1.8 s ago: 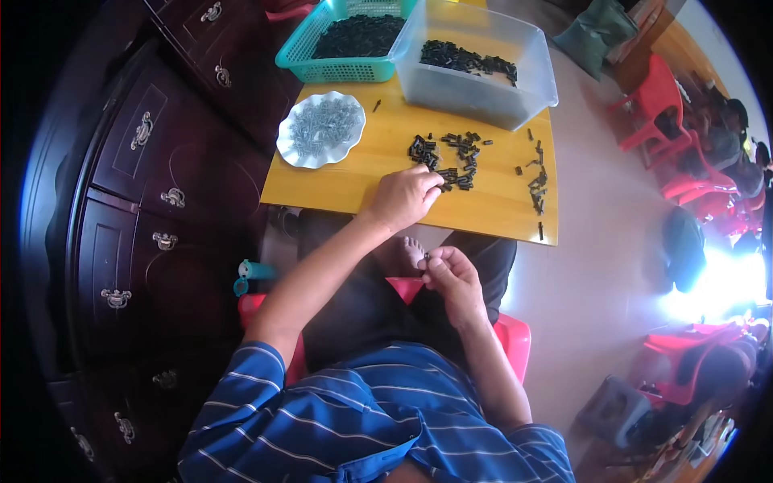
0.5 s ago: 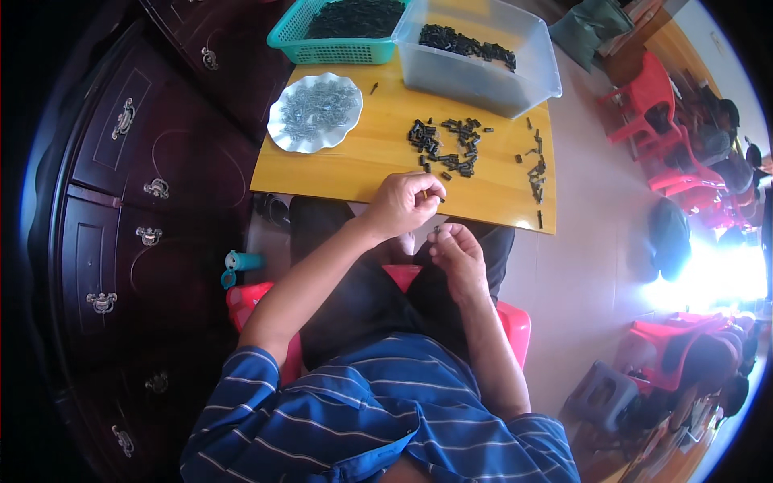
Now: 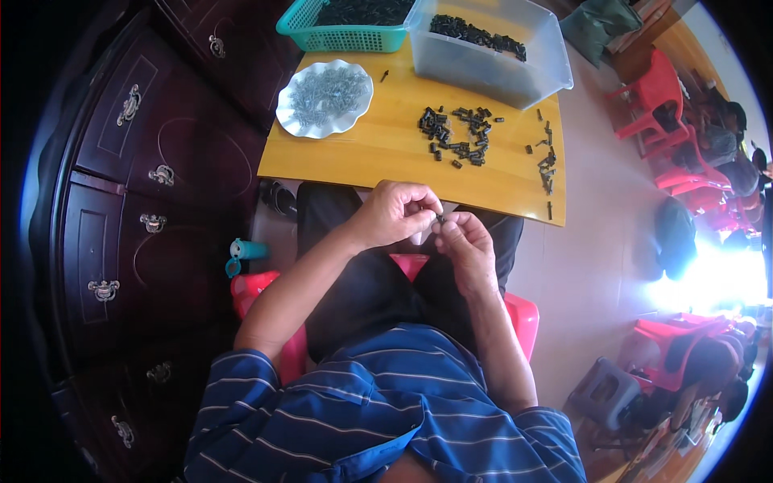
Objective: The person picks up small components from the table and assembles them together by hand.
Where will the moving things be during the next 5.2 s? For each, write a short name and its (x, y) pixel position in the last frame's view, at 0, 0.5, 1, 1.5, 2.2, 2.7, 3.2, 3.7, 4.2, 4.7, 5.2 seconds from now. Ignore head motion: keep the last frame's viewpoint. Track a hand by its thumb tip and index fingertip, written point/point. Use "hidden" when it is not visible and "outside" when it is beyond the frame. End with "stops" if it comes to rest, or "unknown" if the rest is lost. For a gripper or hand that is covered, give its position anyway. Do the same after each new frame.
small black plastic sleeve: hidden hidden hidden hidden hidden hidden hidden (461, 164) (458, 167) (427, 186) (422, 182)
left hand: (430, 212)/(436, 212) (429, 219)/(435, 217) (435, 230)/(449, 200) (440, 225)/(444, 207) (439, 220)/(445, 182) (415, 183)/(417, 178) (417, 184)/(419, 179) (416, 185)/(418, 181) (416, 185)/(418, 181) (425, 190)/(427, 176) (417, 183)/(419, 176)
right hand: (448, 220)/(446, 216) (442, 226)/(439, 225) (448, 217)/(439, 216) (452, 218)/(442, 216) (449, 207)/(445, 214) (429, 128)/(431, 133) (420, 29)/(422, 14) (474, 154)/(476, 150) (463, 162)/(465, 160) (430, 186)/(433, 188) (482, 132)/(486, 131)

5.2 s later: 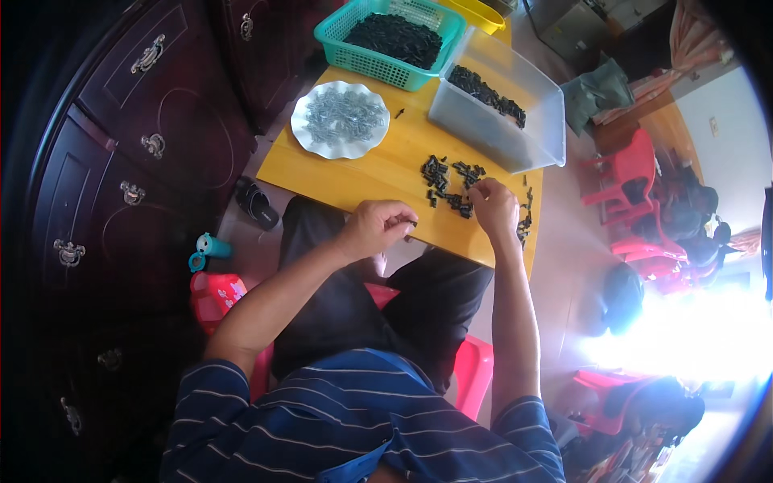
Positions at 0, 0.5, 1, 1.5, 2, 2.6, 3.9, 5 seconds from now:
right hand: (474, 187)/(476, 187) (468, 188)/(472, 191) (470, 187)/(471, 189) (474, 186)/(478, 188) (447, 212)/(452, 214) (432, 220)/(434, 218) (431, 225)/(431, 222) (461, 209)/(463, 205)

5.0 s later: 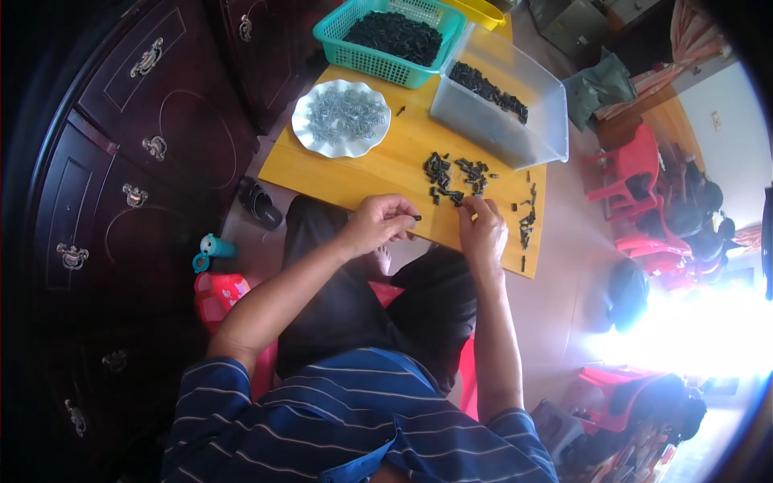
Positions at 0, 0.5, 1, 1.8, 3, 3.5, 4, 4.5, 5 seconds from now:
small black plastic clip part: hidden hidden (444, 216) (435, 223) (426, 233) (423, 227) hidden hidden hidden
left hand: (412, 218)/(414, 214) (412, 218)/(414, 215) (419, 222)/(422, 219) (418, 214)/(424, 214) (417, 229)/(419, 226) (420, 231)/(430, 206) (414, 232)/(421, 215) (416, 230)/(421, 207) (412, 235)/(417, 216)
right hand: (465, 205)/(466, 202) (463, 204)/(466, 204) (449, 217)/(451, 216) (439, 223)/(439, 221) (428, 228)/(423, 230) (428, 221)/(415, 217) (424, 223)/(409, 214) stops

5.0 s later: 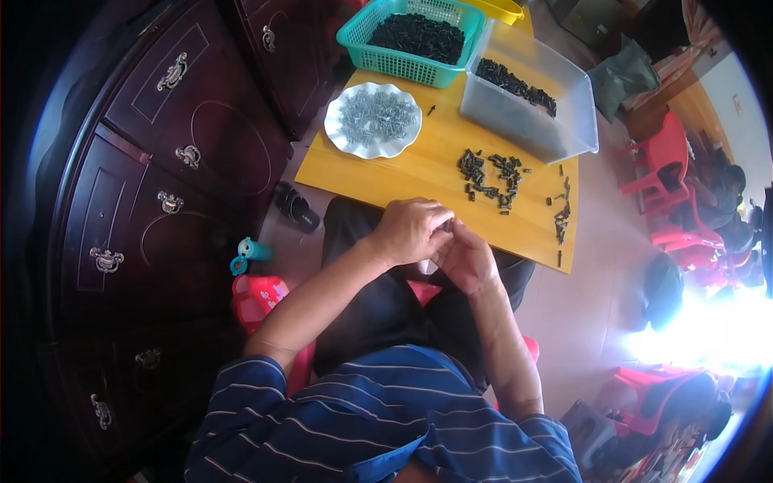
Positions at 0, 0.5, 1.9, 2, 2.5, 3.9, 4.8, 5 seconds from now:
left hand: (448, 232)/(452, 213) (446, 229)/(449, 214) (434, 205)/(431, 200) (431, 206)/(429, 202) (432, 204)/(429, 202) (433, 203)/(428, 203) (445, 215)/(446, 210) (442, 209)/(443, 209)
right hand: (460, 217)/(443, 214) (459, 216)/(442, 218) (486, 28)/(487, 25) (492, 66)/(494, 60) (505, 176)/(505, 175) (501, 172)/(507, 175) (455, 209)/(462, 207) (474, 198)/(479, 195)

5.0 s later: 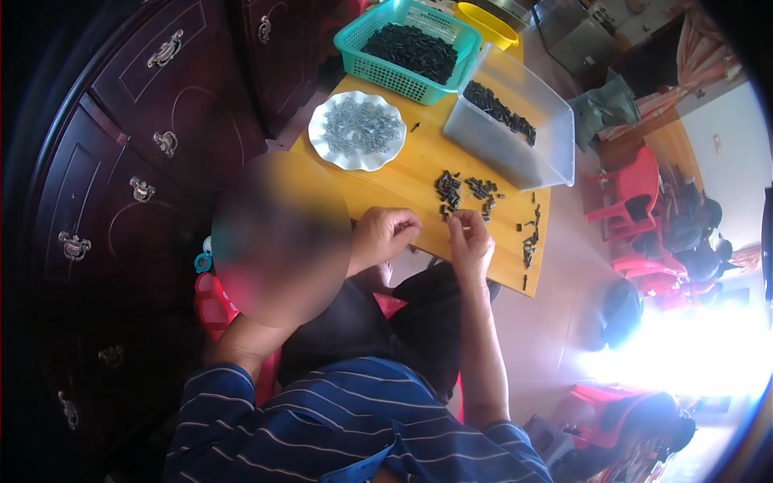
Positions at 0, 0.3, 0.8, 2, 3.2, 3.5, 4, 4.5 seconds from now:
small black plastic clip part: hidden hidden (461, 237) hidden (448, 244) (449, 246) (455, 253) (450, 255)
left hand: (417, 227)/(417, 227) (417, 225)/(416, 223) (412, 220)/(412, 218) (433, 201)/(432, 200) (436, 227)/(439, 223) (444, 239)/(447, 236) (434, 176)/(439, 168) (410, 144)/(411, 143)
right hand: (448, 219)/(453, 215) (447, 216)/(453, 212) (452, 227)/(457, 224) (440, 254)/(441, 250) (457, 244)/(451, 241) (458, 246)/(452, 243) (465, 251)/(458, 248) (458, 254)/(452, 251)

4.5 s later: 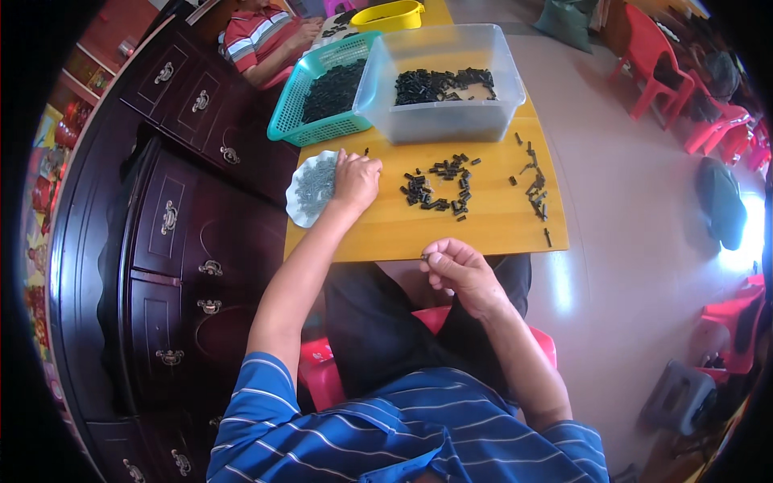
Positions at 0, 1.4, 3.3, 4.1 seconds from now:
small black plastic clip part: (426, 256) (403, 283) (416, 273) hidden
left hand: (377, 169)/(377, 168) (427, 235)/(424, 224) (373, 206)/(370, 204) (385, 248)/(381, 244)
right hand: (433, 251)/(428, 251) (410, 275)/(406, 275) (422, 267)/(417, 268) unknown

